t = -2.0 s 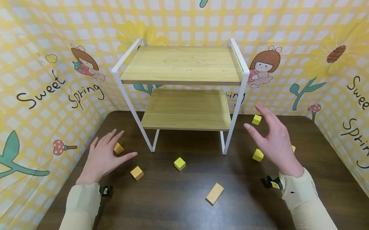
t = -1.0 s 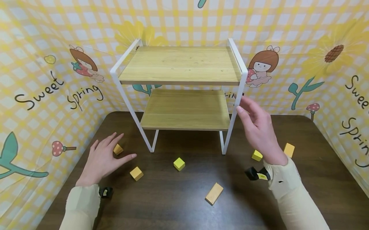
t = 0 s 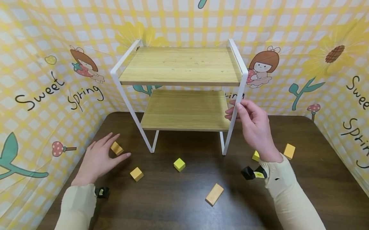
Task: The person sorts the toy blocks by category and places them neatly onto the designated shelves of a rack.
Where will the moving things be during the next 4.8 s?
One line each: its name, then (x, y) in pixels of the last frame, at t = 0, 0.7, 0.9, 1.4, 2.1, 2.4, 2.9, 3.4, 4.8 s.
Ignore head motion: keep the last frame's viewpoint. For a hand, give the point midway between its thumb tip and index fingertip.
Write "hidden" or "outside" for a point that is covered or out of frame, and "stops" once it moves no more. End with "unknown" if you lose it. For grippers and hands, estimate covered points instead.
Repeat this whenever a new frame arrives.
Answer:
left hand: (120, 143) (118, 143) (118, 143) (117, 144) (117, 144) (116, 145) (118, 147) (117, 151) (119, 152)

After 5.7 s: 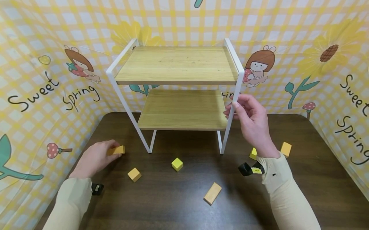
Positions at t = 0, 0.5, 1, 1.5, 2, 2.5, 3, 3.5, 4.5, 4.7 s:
orange rectangular wooden block: (116, 151) (120, 147) (122, 148) (123, 148) (124, 147) (128, 145) (131, 143) (132, 145) (139, 142) (141, 139)
left hand: (115, 151) (118, 147) (122, 146) (123, 146) (124, 145) (129, 143) (131, 140) (132, 142) (140, 139) (141, 137)

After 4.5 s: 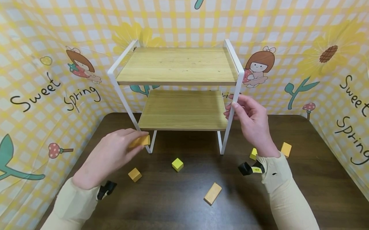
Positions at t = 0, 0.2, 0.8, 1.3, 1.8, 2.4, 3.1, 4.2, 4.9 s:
orange rectangular wooden block: (140, 142) (141, 139) (146, 133) (146, 122) (146, 108) (144, 95) (140, 77) (140, 72) (141, 73)
left hand: (140, 139) (142, 137) (146, 131) (146, 120) (146, 107) (145, 96) (141, 79) (143, 78) (145, 74)

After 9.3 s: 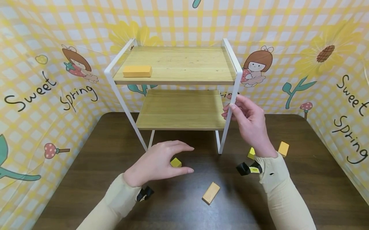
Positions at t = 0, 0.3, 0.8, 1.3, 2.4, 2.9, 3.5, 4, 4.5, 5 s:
orange rectangular wooden block: (211, 193) (211, 193) (211, 193) (212, 192) (212, 191) (211, 189) (206, 183) (204, 180) (201, 175) (198, 171)
left hand: (187, 159) (191, 167) (201, 181) (207, 192) (206, 189) (203, 186) (199, 179) (197, 175) (195, 171) (195, 168)

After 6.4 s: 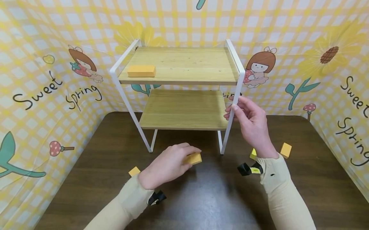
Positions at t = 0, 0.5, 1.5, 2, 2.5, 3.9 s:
orange rectangular wooden block: (193, 159) (186, 151) (180, 142) (178, 134) (179, 120) (178, 78)
left hand: (190, 157) (184, 150) (177, 140) (177, 134) (176, 120) (177, 76)

